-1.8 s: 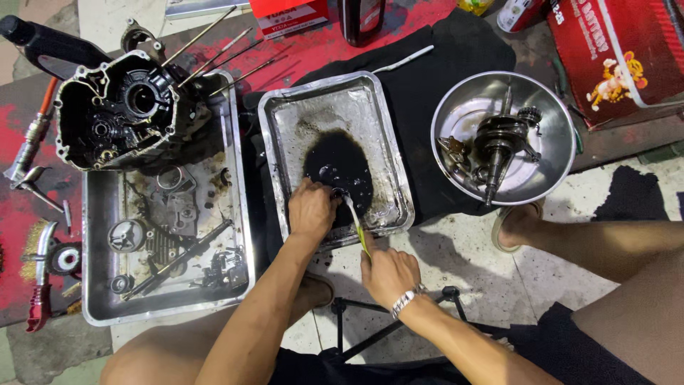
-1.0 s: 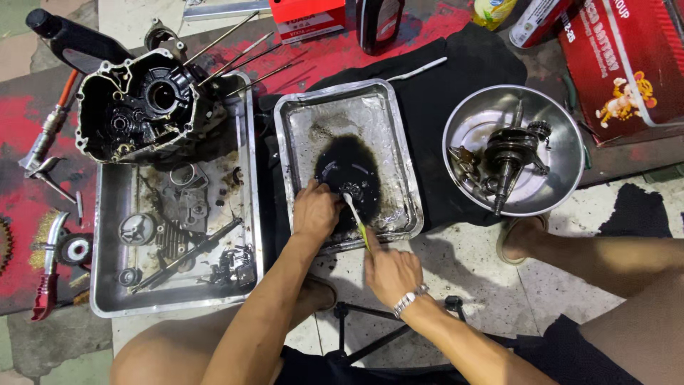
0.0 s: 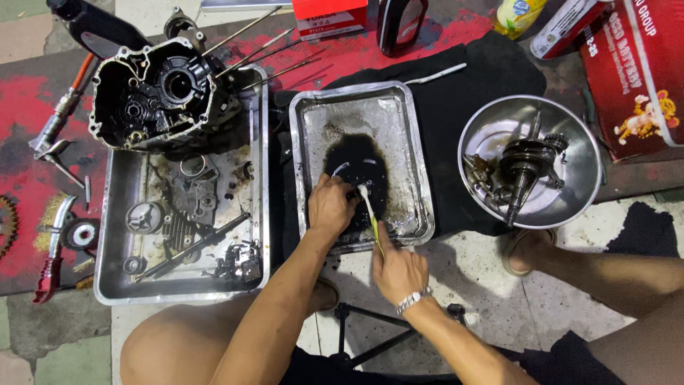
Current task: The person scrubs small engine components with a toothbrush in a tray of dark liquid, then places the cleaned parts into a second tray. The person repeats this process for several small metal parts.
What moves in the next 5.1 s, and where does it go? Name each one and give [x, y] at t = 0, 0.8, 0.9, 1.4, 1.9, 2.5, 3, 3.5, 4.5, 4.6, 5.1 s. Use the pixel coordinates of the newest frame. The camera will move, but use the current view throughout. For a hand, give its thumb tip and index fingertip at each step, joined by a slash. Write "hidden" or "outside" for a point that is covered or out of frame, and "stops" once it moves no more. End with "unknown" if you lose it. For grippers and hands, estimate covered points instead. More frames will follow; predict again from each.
yellow-green and white toothbrush: [373, 220] [373, 216] [376, 222] [373, 215] [396, 223] [394, 220] [380, 222] [389, 216] [364, 218] [366, 226] [368, 216]
small dark metal engine part: [353, 191] [351, 189] [352, 192] [352, 186] [359, 190] [352, 193] [349, 198] stops
right hand: [376, 246]/[384, 218] [380, 243]/[385, 215] [382, 246]/[387, 219] [380, 243]/[383, 216] [400, 246]/[404, 220] [397, 243]/[401, 219] [387, 246]/[389, 227] [393, 241]/[397, 216] [371, 247]/[375, 217] [374, 252]/[378, 225] [376, 244]/[380, 215]

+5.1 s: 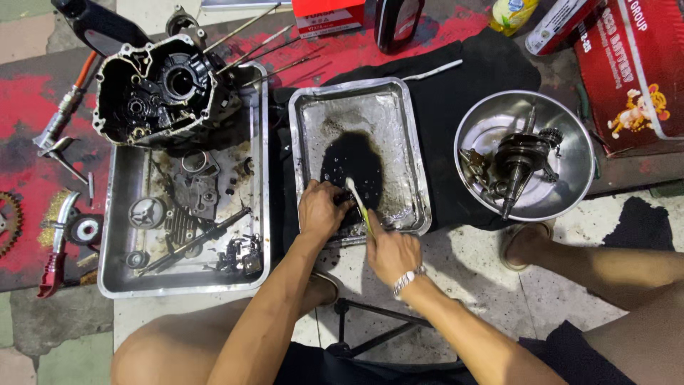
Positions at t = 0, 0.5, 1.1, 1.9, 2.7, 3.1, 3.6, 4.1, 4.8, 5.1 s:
yellow-green and white toothbrush: [363, 212] [366, 227] [370, 219] [373, 219] [369, 218] [369, 215] [359, 210] [369, 214] [373, 220] [371, 226]
right hand: [371, 239]/[375, 210] [374, 253]/[379, 226] [382, 244]/[381, 218] [380, 248]/[382, 222] [373, 244]/[377, 215] [372, 239]/[377, 213] [368, 237]/[372, 210] [377, 241]/[377, 211] [381, 244]/[381, 219] [378, 254]/[381, 224]

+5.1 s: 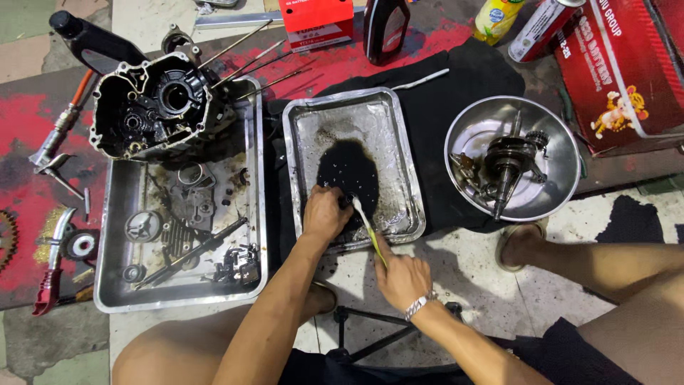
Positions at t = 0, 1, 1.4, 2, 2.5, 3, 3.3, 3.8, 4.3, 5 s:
yellow-green and white toothbrush: [371, 231] [367, 223] [371, 225] [370, 218] [363, 216] [392, 226] [391, 225] [387, 224] [370, 224] [366, 215]
left hand: [350, 209]/[341, 198] [353, 206]/[340, 199] [351, 206]/[340, 200] [353, 208]/[341, 202] [353, 205]/[342, 198] [348, 195]/[348, 194] [340, 194]/[345, 189] [344, 202]/[339, 199] stops
right hand: [378, 259]/[380, 229] [373, 250]/[378, 225] [377, 253]/[382, 227] [377, 245]/[380, 220] [372, 242]/[376, 217] [395, 248]/[397, 223] [394, 245]/[396, 222] [392, 245]/[394, 224] [378, 247]/[379, 223] [373, 237]/[372, 211]

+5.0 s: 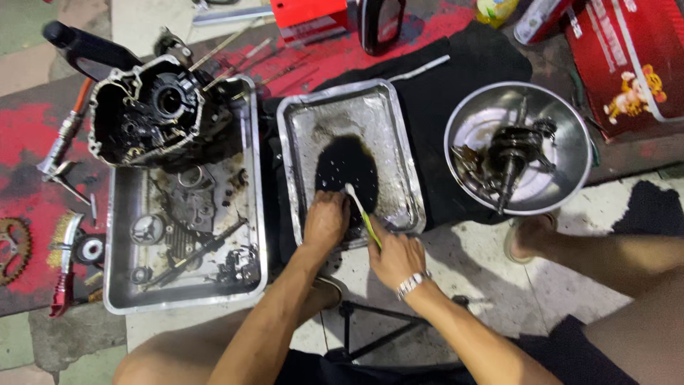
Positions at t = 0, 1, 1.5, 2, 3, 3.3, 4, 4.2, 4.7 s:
right hand: [372, 239]/[370, 212] [369, 243]/[372, 223] [363, 239]/[367, 225] [366, 241]/[373, 216] [367, 241]/[371, 223] [376, 238]/[377, 223] stops

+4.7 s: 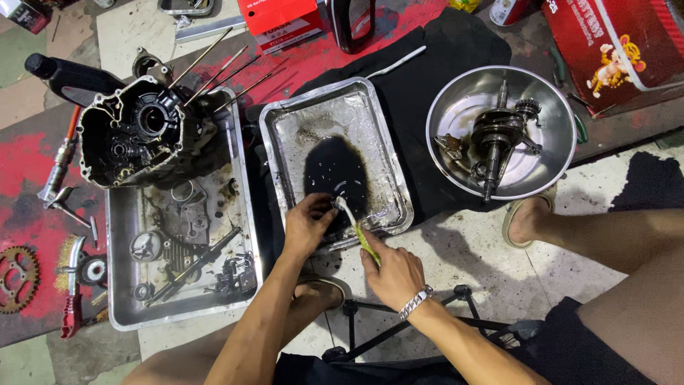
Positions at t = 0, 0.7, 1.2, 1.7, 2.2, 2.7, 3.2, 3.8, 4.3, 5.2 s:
right hand: [365, 254]/[366, 229] [359, 260]/[360, 232] [356, 254]/[357, 225] [355, 252]/[358, 225] [354, 254]/[355, 227] [358, 253]/[360, 228] [368, 253]/[368, 229] [371, 253]/[375, 230] [366, 252]/[367, 226] [380, 256]/[378, 234]

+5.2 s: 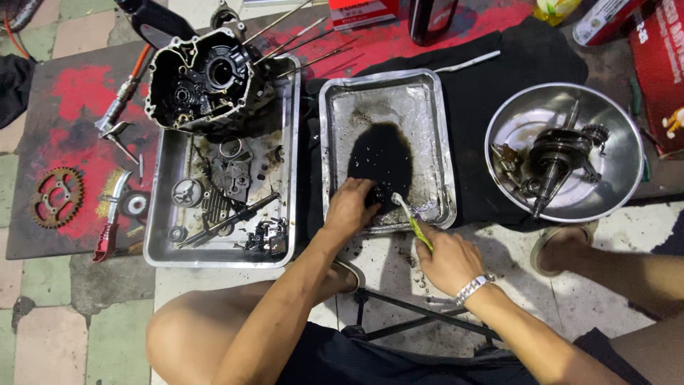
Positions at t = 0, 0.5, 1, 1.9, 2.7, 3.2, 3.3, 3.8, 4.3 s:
yellow-green and white toothbrush: [414, 222] [419, 221] [412, 223] [410, 224] [400, 219] [399, 220] [399, 220] [397, 222] [405, 206]
small dark metal engine part: [373, 199] [392, 167] [382, 180] [288, 189] hidden hidden hidden hidden hidden
left hand: [376, 205]/[372, 183] [403, 182]/[395, 163] [395, 196]/[384, 173] [299, 190]/[293, 182] [256, 222]/[256, 218] [258, 227]/[256, 220] [257, 228]/[256, 220] [264, 228]/[254, 224] [312, 208]/[312, 204]
right hand: [420, 249]/[419, 227] [423, 243]/[426, 223] [417, 248]/[421, 228] [413, 240]/[415, 217] [405, 237]/[408, 219] [405, 241]/[407, 222] [406, 241]/[408, 222] [404, 243]/[407, 224] [408, 234]/[406, 228]

